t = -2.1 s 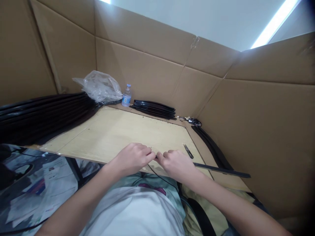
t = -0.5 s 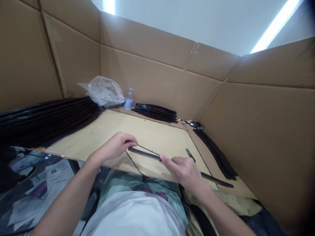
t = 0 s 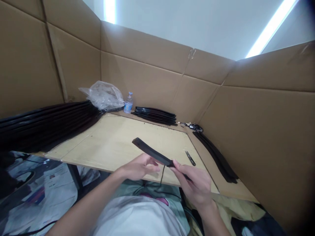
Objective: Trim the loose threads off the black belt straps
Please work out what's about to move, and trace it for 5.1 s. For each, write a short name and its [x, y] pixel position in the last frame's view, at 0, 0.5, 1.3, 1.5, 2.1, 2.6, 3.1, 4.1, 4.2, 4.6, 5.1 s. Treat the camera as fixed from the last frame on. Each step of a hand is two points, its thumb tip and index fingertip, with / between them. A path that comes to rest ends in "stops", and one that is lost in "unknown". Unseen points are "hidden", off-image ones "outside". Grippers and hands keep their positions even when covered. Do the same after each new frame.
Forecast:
black belt strap: [181, 172] [180, 179] [185, 191] [187, 190] [189, 177] [189, 184] [185, 186] [179, 182] [180, 182] [185, 178] [189, 174]
thin black cord: [163, 174] [169, 181] hidden hidden [166, 180] [163, 180] [158, 182] [154, 177] [151, 175] [145, 167] [148, 160]
left hand: [161, 169]/[166, 161] [167, 174]/[171, 172] [170, 179]/[174, 185] [169, 177]/[172, 184] [162, 173]/[169, 176] [161, 173]/[161, 173] [159, 169]/[161, 173] [156, 164]/[159, 171] [154, 162]/[155, 169] [145, 156]/[143, 159] [143, 144]/[141, 148]
right hand: [176, 171]/[173, 165] [174, 179]/[170, 175] [178, 192]/[177, 192] [180, 188]/[179, 188] [178, 169]/[178, 168] [168, 175]/[172, 180] [164, 178]/[167, 181] [164, 177]/[164, 179] [165, 177]/[165, 179] [176, 174]/[176, 179] [178, 171]/[178, 175]

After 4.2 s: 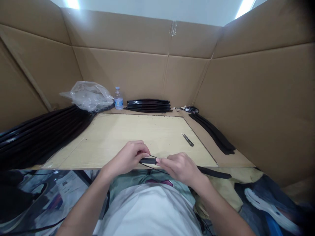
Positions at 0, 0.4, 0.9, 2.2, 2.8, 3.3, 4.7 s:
black belt strap: [176, 165] [180, 160] [185, 156] [176, 171] [177, 172] [169, 165] [168, 165]
thin black cord: [147, 165] [141, 159] [143, 151] [163, 167] hidden hidden [152, 152]
left hand: [148, 152]/[150, 158] [139, 148]/[137, 152] [134, 138]/[134, 141] [161, 163]/[167, 169] [164, 174]/[162, 168] [164, 160]/[159, 158] [161, 157]/[156, 150]
right hand: [162, 164]/[163, 165] [171, 159]/[173, 163] [174, 156]/[175, 159] [168, 178]/[167, 171] [169, 171]/[172, 173] [166, 168]/[167, 160] [160, 157]/[166, 148]

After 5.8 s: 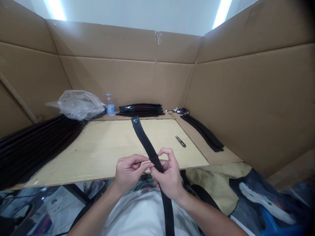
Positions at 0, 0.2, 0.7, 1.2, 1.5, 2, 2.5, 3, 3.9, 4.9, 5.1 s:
black belt strap: [160, 170] [160, 170] [158, 168] [157, 168] [156, 167] [151, 165] [152, 168] [151, 166] [150, 162] [151, 160] [150, 159]
thin black cord: [146, 162] [146, 163] [144, 158] [145, 158] [139, 157] [140, 160] [139, 162] [139, 174] [140, 171] stops
left hand: [151, 164]/[148, 161] [150, 165]/[148, 163] [151, 159]/[147, 158] [151, 157]/[147, 161] [148, 155]/[141, 160] [153, 167]/[146, 159] [152, 168]/[141, 164] [146, 156]/[138, 158] [143, 151]/[141, 151] [142, 150]/[136, 154] [143, 152]/[137, 152]
right hand: [150, 166]/[159, 157] [150, 166]/[159, 157] [154, 157]/[153, 166] [154, 158]/[151, 169] [155, 160]/[150, 169] [145, 173]/[147, 167] [144, 176]/[155, 173] [145, 171]/[152, 167] [147, 163]/[150, 162] [153, 156]/[157, 161] [151, 158]/[151, 156]

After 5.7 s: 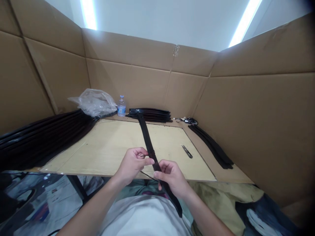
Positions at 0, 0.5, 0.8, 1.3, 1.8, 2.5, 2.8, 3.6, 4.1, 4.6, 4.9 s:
black belt strap: [157, 167] [158, 168] [158, 167] [158, 168] [162, 168] [157, 166] [157, 167] [160, 168] [159, 169] [163, 169] [164, 170]
thin black cord: [147, 175] [147, 176] [148, 176] [148, 176] [149, 176] [147, 176] [147, 177] [148, 178] [148, 177] [149, 163] [151, 163]
left hand: [155, 163]/[147, 157] [155, 161]/[146, 160] [154, 159]/[145, 159] [156, 162]/[147, 157] [156, 160]/[147, 160] [155, 165]/[148, 157] [157, 166]/[148, 159] [156, 162]/[147, 162] [158, 167]/[152, 159] [160, 165]/[152, 166] [161, 165]/[152, 165]
right hand: [154, 175]/[158, 174] [152, 175]/[163, 174] [154, 170]/[164, 173] [155, 169]/[155, 169] [155, 171]/[166, 171] [158, 167]/[155, 166] [156, 172]/[158, 173] [158, 169]/[165, 172] [157, 169]/[154, 161] [159, 172]/[166, 170] [166, 160]/[166, 167]

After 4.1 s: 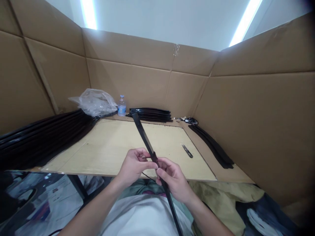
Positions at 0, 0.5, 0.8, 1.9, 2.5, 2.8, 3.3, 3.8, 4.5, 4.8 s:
black belt strap: [159, 168] [163, 168] [165, 169] [164, 170] [164, 169] [160, 168] [163, 170] [163, 171] stops
thin black cord: [148, 176] [150, 162] [151, 162] [151, 178] [151, 177] [149, 176] [151, 164] [152, 162] [154, 164] [154, 165]
left hand: [159, 166]/[152, 159] [160, 164]/[152, 165] [161, 164]/[152, 164] [159, 160]/[154, 163] [157, 157]/[148, 160] [160, 168]/[151, 160] [159, 169]/[152, 166] [160, 165]/[152, 166] [164, 167]/[155, 168] [163, 167]/[155, 168]
right hand: [158, 168]/[154, 161] [160, 171]/[166, 169] [166, 159]/[167, 167] [165, 158]/[166, 167] [165, 160]/[165, 167] [160, 169]/[156, 164] [160, 173]/[167, 173] [164, 161]/[164, 171] [167, 157]/[160, 172] [167, 158]/[161, 170]

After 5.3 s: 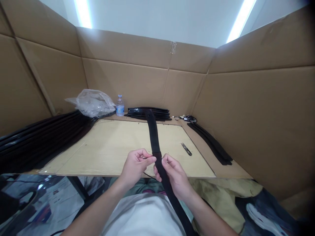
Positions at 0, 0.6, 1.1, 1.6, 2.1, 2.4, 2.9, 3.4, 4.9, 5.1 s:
left hand: [157, 158]/[148, 161] [159, 165]/[154, 162] [158, 162]/[151, 164] [154, 156]/[147, 161] [160, 169]/[152, 163] [160, 170]/[150, 165] [157, 161]/[148, 164] [159, 165]/[150, 160] [161, 166]/[151, 163] [161, 165]/[151, 165]
right hand: [163, 160]/[163, 167] [157, 169]/[160, 168] [165, 157]/[164, 166] [164, 161]/[165, 166] [155, 176]/[155, 167] [154, 178]/[159, 171] [161, 164]/[166, 169] [158, 166]/[156, 162] [156, 171]/[155, 164] [155, 173]/[160, 169]

